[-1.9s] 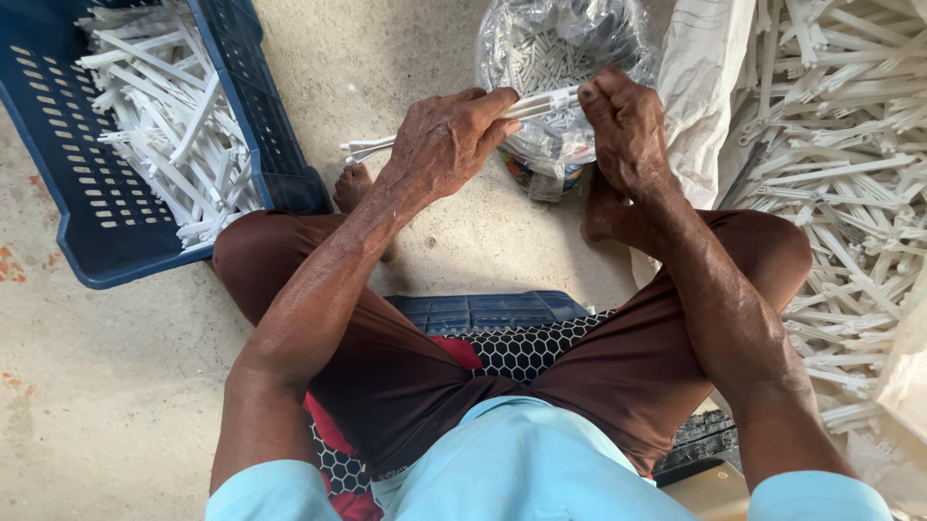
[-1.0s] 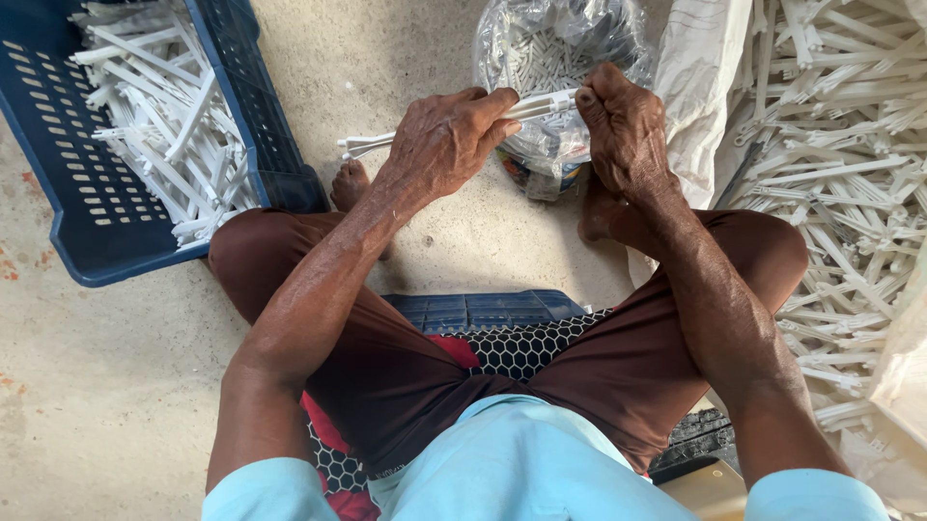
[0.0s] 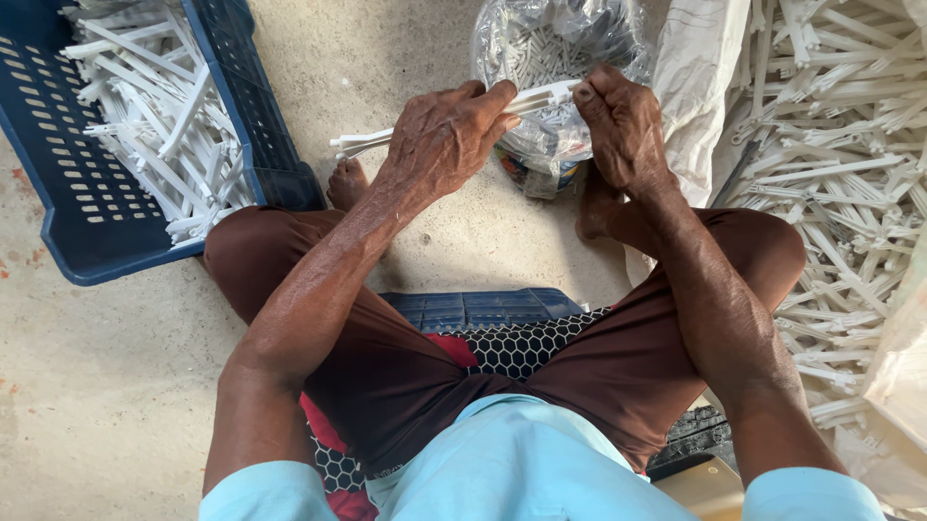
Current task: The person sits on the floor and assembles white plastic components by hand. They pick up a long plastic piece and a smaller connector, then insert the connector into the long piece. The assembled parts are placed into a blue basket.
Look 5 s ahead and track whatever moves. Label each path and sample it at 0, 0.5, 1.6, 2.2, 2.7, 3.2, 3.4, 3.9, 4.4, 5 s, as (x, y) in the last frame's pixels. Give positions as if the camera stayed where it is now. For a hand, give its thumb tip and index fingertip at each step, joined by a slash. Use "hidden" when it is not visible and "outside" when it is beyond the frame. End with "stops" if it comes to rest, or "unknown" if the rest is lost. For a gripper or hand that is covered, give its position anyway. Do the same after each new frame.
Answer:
bundle of long white plastic pieces: hidden hidden hidden hidden hidden (704, 198) (764, 217) (491, 144) (464, 167) (488, 152)
left hand: (515, 122)/(507, 104) (514, 122)/(505, 101) (296, 94)/(258, 26) (335, 70)/(316, 26) (310, 68)/(289, 26) (384, 89)/(380, 48) (415, 109)/(421, 59) (560, 209)/(607, 153) (512, 184)/(496, 134) (519, 179)/(510, 149)
right hand: (583, 83)/(588, 116) (592, 74)/(594, 127) (606, 53)/(600, 78) (720, 231)/(719, 232) (674, 156)/(695, 159) (685, 247)/(706, 250) (720, 259)/(717, 268) (594, 223)/(610, 192) (585, 112)/(574, 108) (571, 122)/(578, 100)

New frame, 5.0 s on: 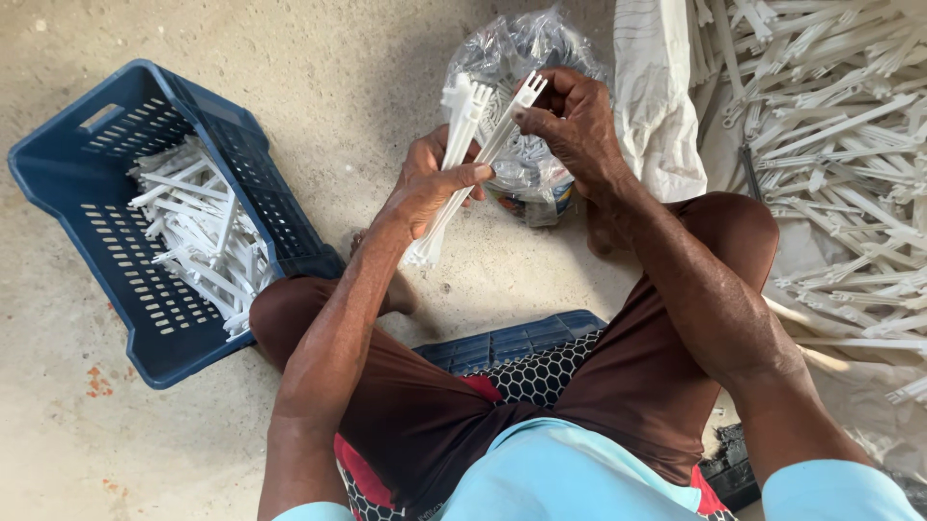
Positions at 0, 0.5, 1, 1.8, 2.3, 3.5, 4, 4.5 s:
bundle of long white plastic pieces: (458, 159) (426, 157) (435, 149) (438, 155) (440, 157) (447, 157) stops
small white connector: hidden (559, 110) (554, 85) (526, 122) (526, 125) hidden hidden hidden
left hand: (487, 174)/(479, 154) (450, 153)/(444, 146) (460, 164)/(452, 155) (460, 174)/(450, 163) (462, 175)/(451, 165) (468, 177)/(456, 160) stops
right hand: (519, 115)/(522, 97) (556, 108)/(565, 81) (574, 79)/(569, 76) (533, 118)/(534, 110) (531, 119)/(539, 117) (540, 111)/(563, 148) (543, 111)/(557, 142) (541, 115)/(552, 135)

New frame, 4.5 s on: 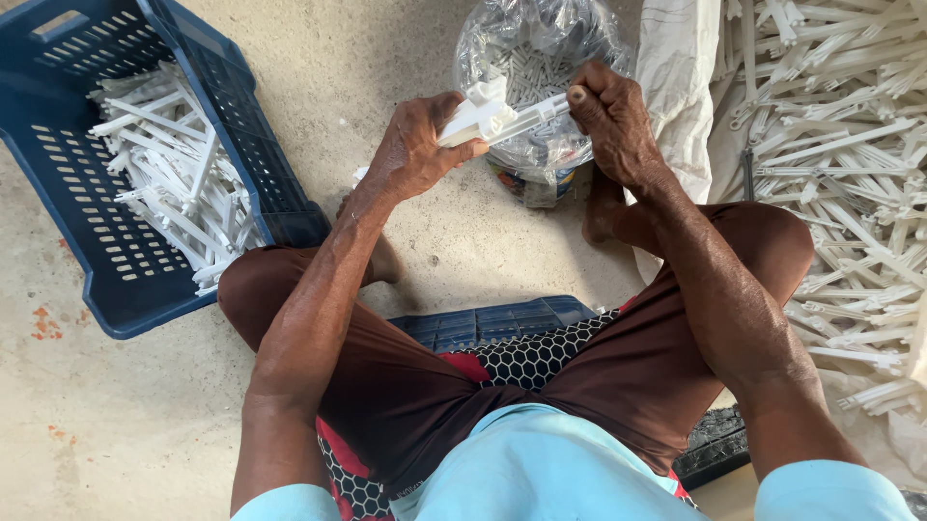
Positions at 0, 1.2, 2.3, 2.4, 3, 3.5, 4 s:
right hand: (574, 88)/(578, 111) (571, 87)/(579, 126) (572, 99)/(582, 120) (568, 105)/(582, 121) stops

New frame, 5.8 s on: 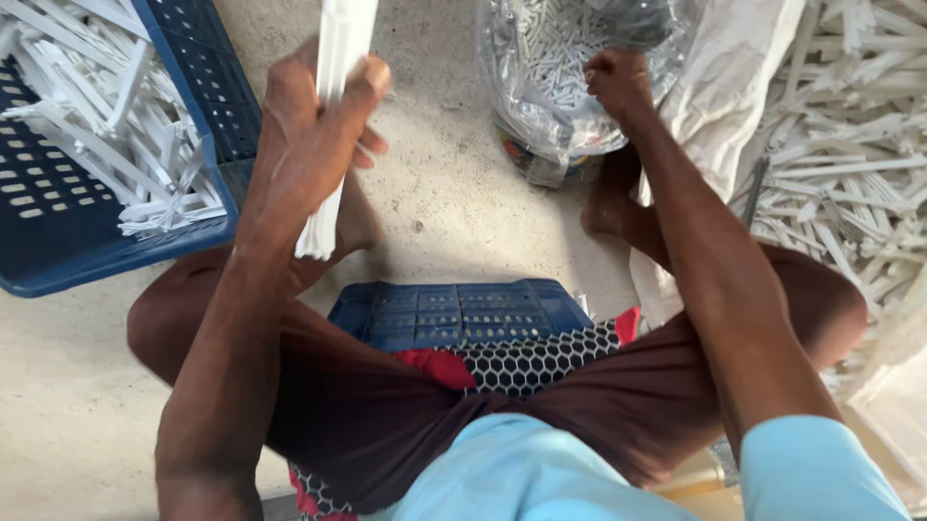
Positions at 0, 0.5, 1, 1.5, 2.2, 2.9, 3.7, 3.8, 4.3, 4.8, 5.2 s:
bundle of long white plastic pieces: (336, 101) (350, 26) (365, 104) (435, 78) (523, 57) (539, 69) stops
long white plastic piece: hidden hidden hidden (479, 67) (547, 90) (505, 110) stops
small white connector: hidden hidden (597, 87) (705, 56) (734, 80) (662, 105) hidden hidden hidden hidden hidden
left hand: (384, 76)/(367, 48) (378, 69)/(370, 33) (410, 88)/(386, 59) (495, 78)/(506, 42) (565, 86)/(572, 64) (569, 107)/(558, 85) stops
right hand: (585, 73)/(585, 69) (535, 95)/(533, 88) (598, 65)/(586, 63) (730, 48)/(717, 52) (760, 84)/(772, 75) (672, 107)/(683, 98) (683, 80)/(666, 116) (687, 79)/(661, 122) (689, 85)/(676, 111) stops

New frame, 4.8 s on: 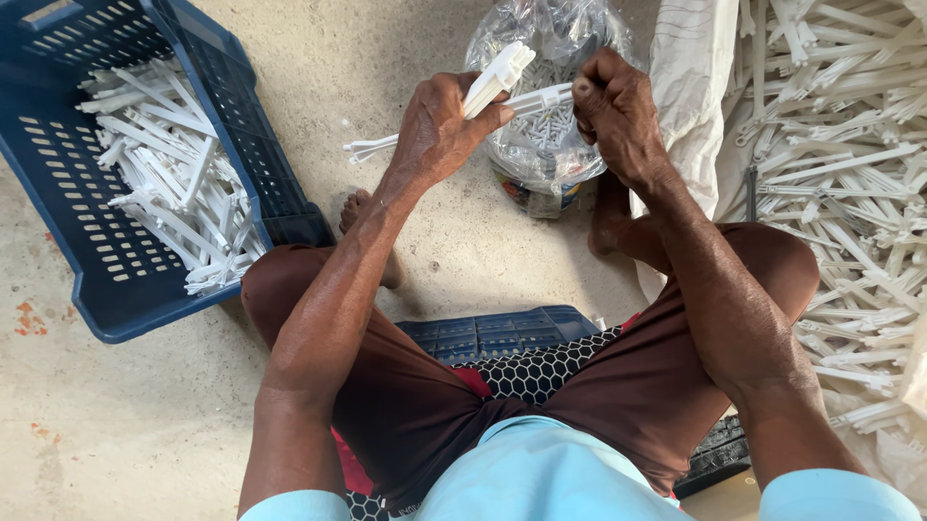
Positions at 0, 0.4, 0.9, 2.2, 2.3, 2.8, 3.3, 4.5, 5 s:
bundle of long white plastic pieces: (485, 87) (485, 87) (484, 88) (490, 90) (493, 90) (494, 90) (495, 88) hidden (384, 28)
small white connector: hidden hidden hidden hidden hidden hidden hidden (548, 123) (573, 113)
right hand: (579, 76)/(586, 101) (585, 77)/(588, 100) (585, 80)/(591, 98) (582, 81)/(587, 108) (582, 87)/(591, 111) (571, 88)/(584, 101) (575, 85)/(586, 105) (554, 107)/(560, 107) (563, 78)/(555, 96)

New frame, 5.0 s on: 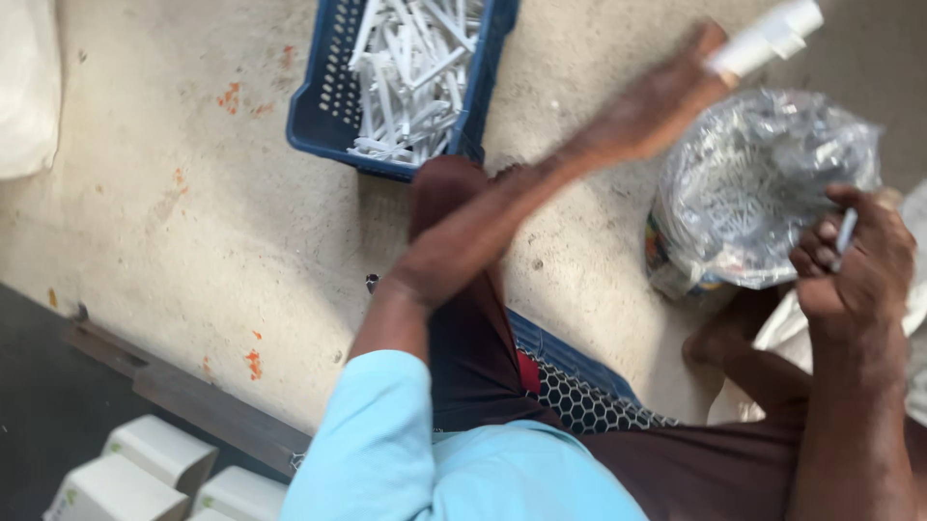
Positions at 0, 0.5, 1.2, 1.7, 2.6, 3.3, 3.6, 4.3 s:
bundle of long white plastic pieces: (739, 55) (726, 147) (761, 168) (746, 163) (740, 169) (725, 167) (724, 167) (717, 161)
small white connector: (844, 234) (859, 219) (883, 191) (834, 212) (860, 194) hidden hidden hidden
left hand: (709, 85)/(706, 70) (761, 151)/(765, 142) (776, 181)/(764, 182) (781, 181)/(769, 176) (771, 187)/(762, 186) (764, 188)/(757, 186) (765, 192)/(753, 191) (763, 187)/(754, 183)
right hand: (862, 199)/(841, 209) (920, 208)/(910, 203) (892, 193)/(895, 190) (841, 203)/(857, 201) (869, 196)/(876, 191) (849, 188)/(848, 196) (862, 181)/(838, 207) (861, 184)/(839, 209)

